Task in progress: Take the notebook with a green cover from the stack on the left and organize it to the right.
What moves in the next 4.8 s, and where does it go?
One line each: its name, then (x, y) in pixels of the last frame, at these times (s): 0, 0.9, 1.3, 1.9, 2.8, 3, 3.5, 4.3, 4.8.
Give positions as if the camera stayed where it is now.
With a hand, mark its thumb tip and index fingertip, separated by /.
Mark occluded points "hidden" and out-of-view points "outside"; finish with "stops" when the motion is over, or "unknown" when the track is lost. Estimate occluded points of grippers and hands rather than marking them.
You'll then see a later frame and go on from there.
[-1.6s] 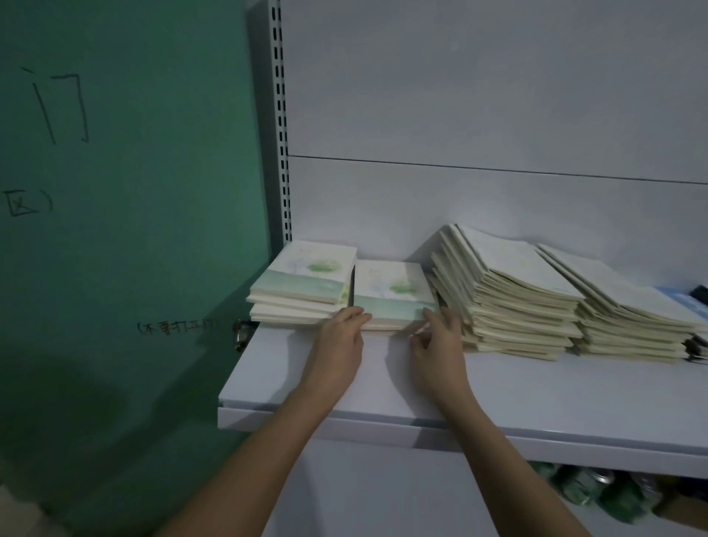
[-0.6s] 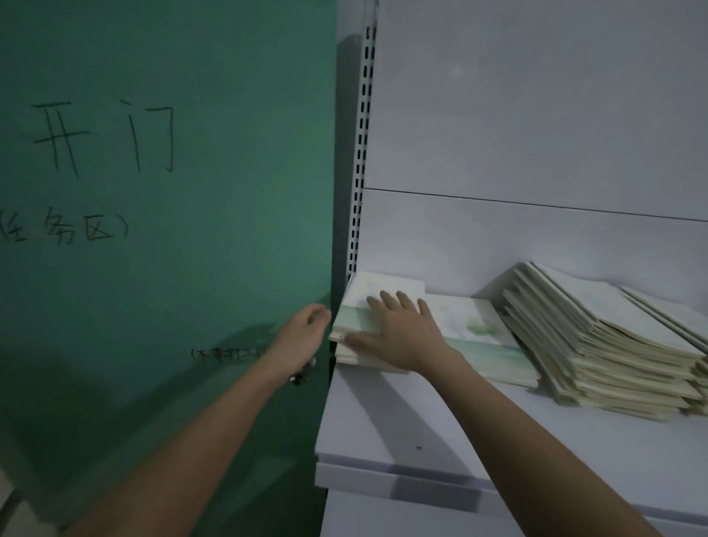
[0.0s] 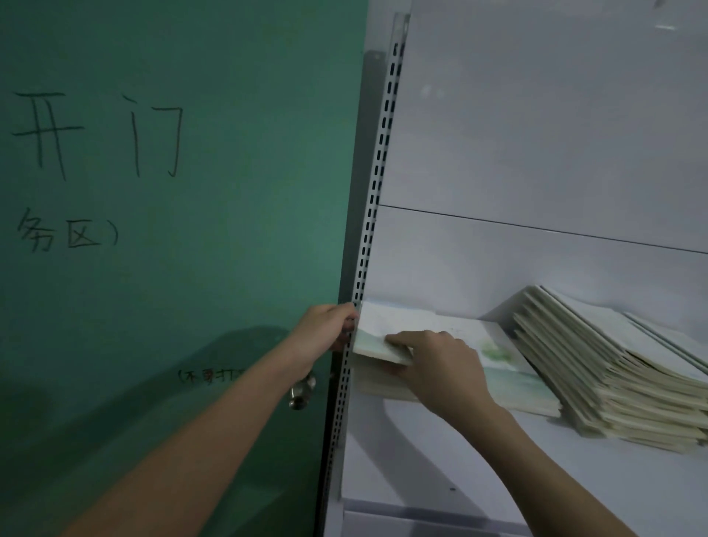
white notebook with teal band and tree: (389, 330) (294, 313) (294, 330) (216, 303) hidden hidden hidden hidden hidden
white notebook with teal band and tree: hidden (391, 337) (400, 316) (282, 320) hidden hidden hidden hidden hidden
notebook with green field and sky cover: hidden hidden (389, 359) (391, 338) (302, 344) (328, 329) (497, 340) (489, 346) (490, 347)
left hand: (353, 307)/(362, 321) (285, 330)/(287, 315) (280, 342)/(283, 315) (262, 323)/(269, 316) (292, 350)/(298, 338) (308, 341)/(317, 333) (485, 351)/(455, 305) (472, 394)/(477, 369) (346, 352)/(344, 336)
right hand: (391, 356)/(383, 331) (368, 381)/(387, 325) (412, 309)/(403, 333) (360, 357)/(372, 329) (292, 380)/(300, 330) (373, 352)/(377, 322) (531, 364)/(536, 332) (521, 402)/(509, 373) (446, 382)/(435, 369)

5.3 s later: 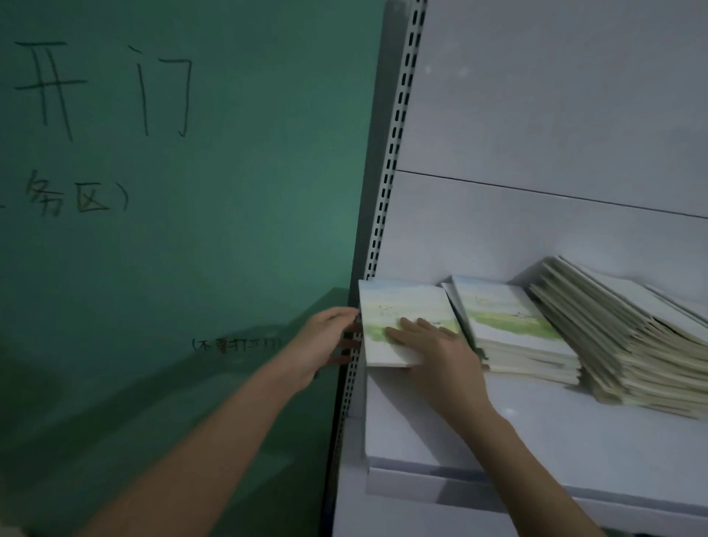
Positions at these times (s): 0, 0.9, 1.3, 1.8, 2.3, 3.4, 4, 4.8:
notebook with green field and sky cover: (404, 321) (313, 311) (323, 323) hidden hidden hidden hidden hidden
notebook with green field and sky cover: hidden (405, 309) (345, 278) (302, 305) (330, 307) hidden hidden hidden
notebook with green field and sky cover: hidden hidden (422, 313) (403, 311) (376, 274) (520, 311) (527, 313) (515, 308)
left hand: (355, 313)/(367, 315) (296, 317)/(302, 292) (315, 277)/(333, 297) (283, 295)/(287, 295) (307, 285)/(312, 287) (514, 320)/(463, 288) (507, 345)/(494, 309) (443, 322)/(437, 296)
right hand: (412, 367)/(385, 331) (391, 346)/(388, 305) (343, 306)/(343, 272) (381, 350)/(393, 309) (396, 288)/(386, 261) (542, 333)/(554, 308) (548, 340)/(556, 324) (567, 348)/(558, 324)

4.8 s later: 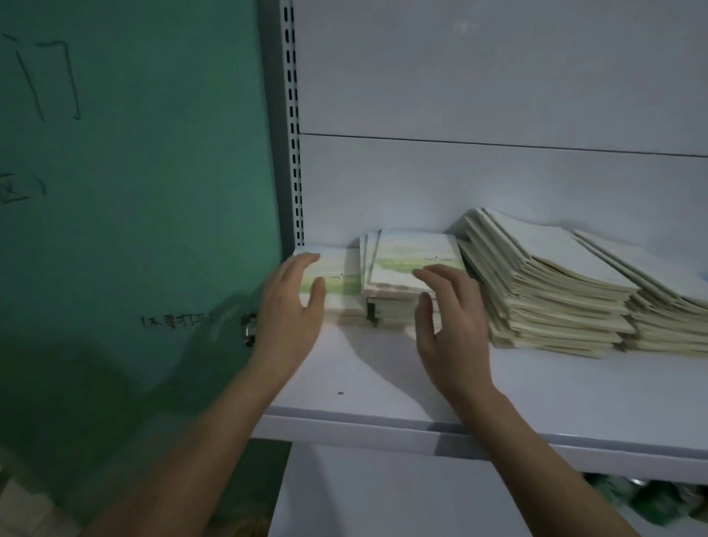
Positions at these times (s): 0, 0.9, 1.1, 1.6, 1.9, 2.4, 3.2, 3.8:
notebook with green field and sky cover: (332, 282) (253, 287) (241, 293) (222, 295) (225, 296) (176, 268) hidden hidden
green notebook with house picture: hidden (352, 282) (352, 282) (352, 282) (334, 289) (252, 292) (266, 299) (214, 242)
green notebook with house picture: hidden hidden hidden hidden (235, 269) (235, 269) (214, 259) (199, 261)
left hand: (319, 277)/(318, 253) (234, 281)/(250, 283) (201, 287)/(212, 269) (196, 293)/(193, 270) (196, 294)/(197, 271) (197, 283)/(198, 267) (186, 284)/(193, 271) (181, 256)/(192, 247)
right hand: (428, 292)/(421, 269) (211, 323)/(222, 292) (273, 283)/(290, 259) (280, 292)/(296, 298) (272, 289)/(293, 285) (174, 316)/(187, 289) (235, 260)/(253, 260) (233, 268)/(252, 254)

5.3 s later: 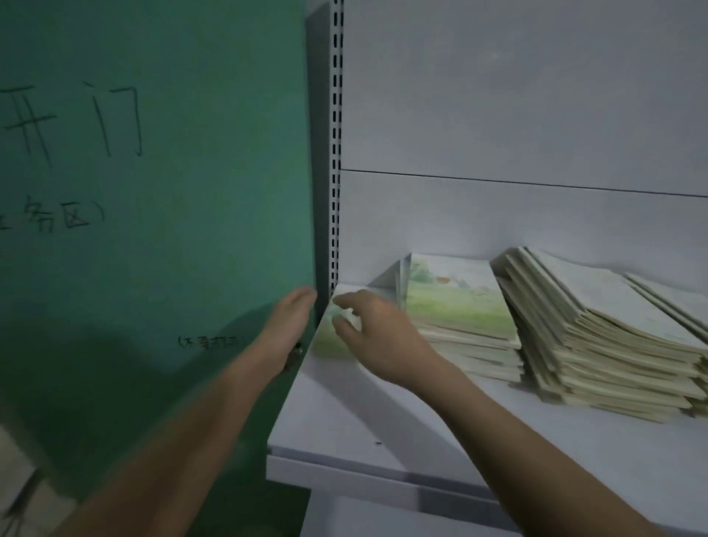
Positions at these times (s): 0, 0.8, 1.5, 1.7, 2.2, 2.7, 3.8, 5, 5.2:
green notebook with house picture: (345, 323) (297, 313) (258, 321) (265, 322) hidden hidden hidden hidden hidden
green notebook with house picture: hidden (362, 326) (338, 319) (322, 303) (257, 306) (421, 260) (461, 285) (439, 284) (439, 283)
left hand: (312, 291)/(314, 284) (288, 296)/(306, 308) (244, 321)/(250, 297) (249, 319)/(254, 296) (254, 306)/(263, 289) (398, 257)/(392, 251) (433, 362)/(423, 297) (400, 268)/(427, 285) (392, 266)/(427, 288)
right hand: (335, 314)/(333, 301) (268, 333)/(279, 313) (309, 343)/(334, 320) (321, 293)/(334, 321) (273, 316)/(290, 293) (461, 279)/(463, 256) (504, 318)/(491, 311) (483, 270)/(452, 296) (480, 275)/(452, 289)

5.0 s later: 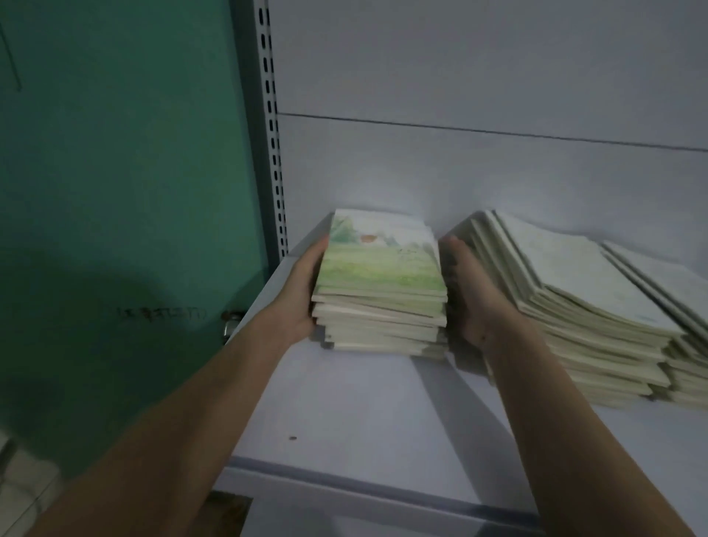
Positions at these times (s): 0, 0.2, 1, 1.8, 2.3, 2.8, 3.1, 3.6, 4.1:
left hand: (337, 235)/(369, 255) (331, 233)/(371, 259) (361, 315)/(350, 256) (333, 236)/(361, 247) (346, 310)/(343, 244) (347, 292)/(342, 247) (345, 285)/(338, 247) (339, 318)/(344, 279) (339, 322)/(345, 279)
right hand: (435, 237)/(404, 267) (433, 244)/(405, 259) (407, 294)/(409, 265) (448, 259)/(413, 259) (413, 318)/(411, 275) (438, 302)/(426, 275) (437, 297)/(436, 270) (409, 331)/(411, 296) (423, 330)/(415, 317)

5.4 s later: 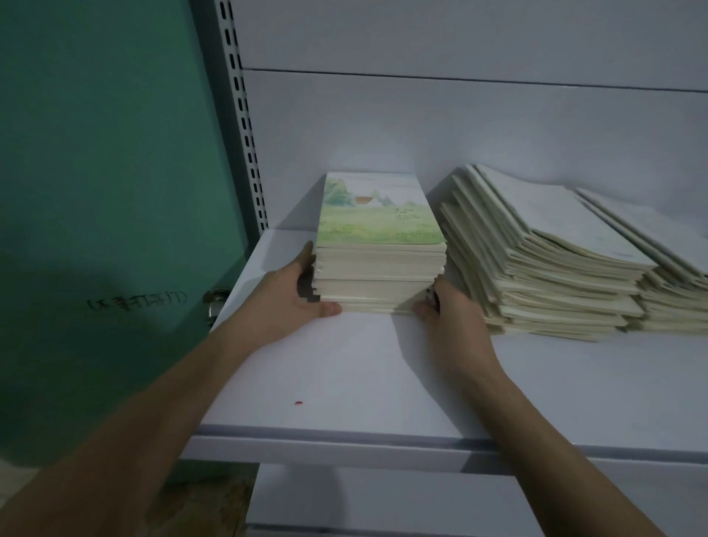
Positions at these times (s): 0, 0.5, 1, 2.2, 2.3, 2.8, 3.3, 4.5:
tall stack of cream notebooks: (547, 250) (547, 250) (547, 250) (549, 250) (551, 249) (535, 250) stops
left hand: (340, 310)/(333, 250) (344, 304)/(319, 248) (514, 342)/(470, 288) (503, 319)/(492, 278) (521, 322)/(496, 274) (544, 216)/(512, 195) (503, 199)/(518, 217) (480, 180)/(519, 209)
right hand: (426, 303)/(418, 303) (425, 319)/(413, 288) (688, 301)/(667, 279) (592, 328)/(590, 305) (614, 315)/(599, 304) (591, 205)/(585, 226) (589, 203)/(590, 236) (605, 197)/(605, 215)

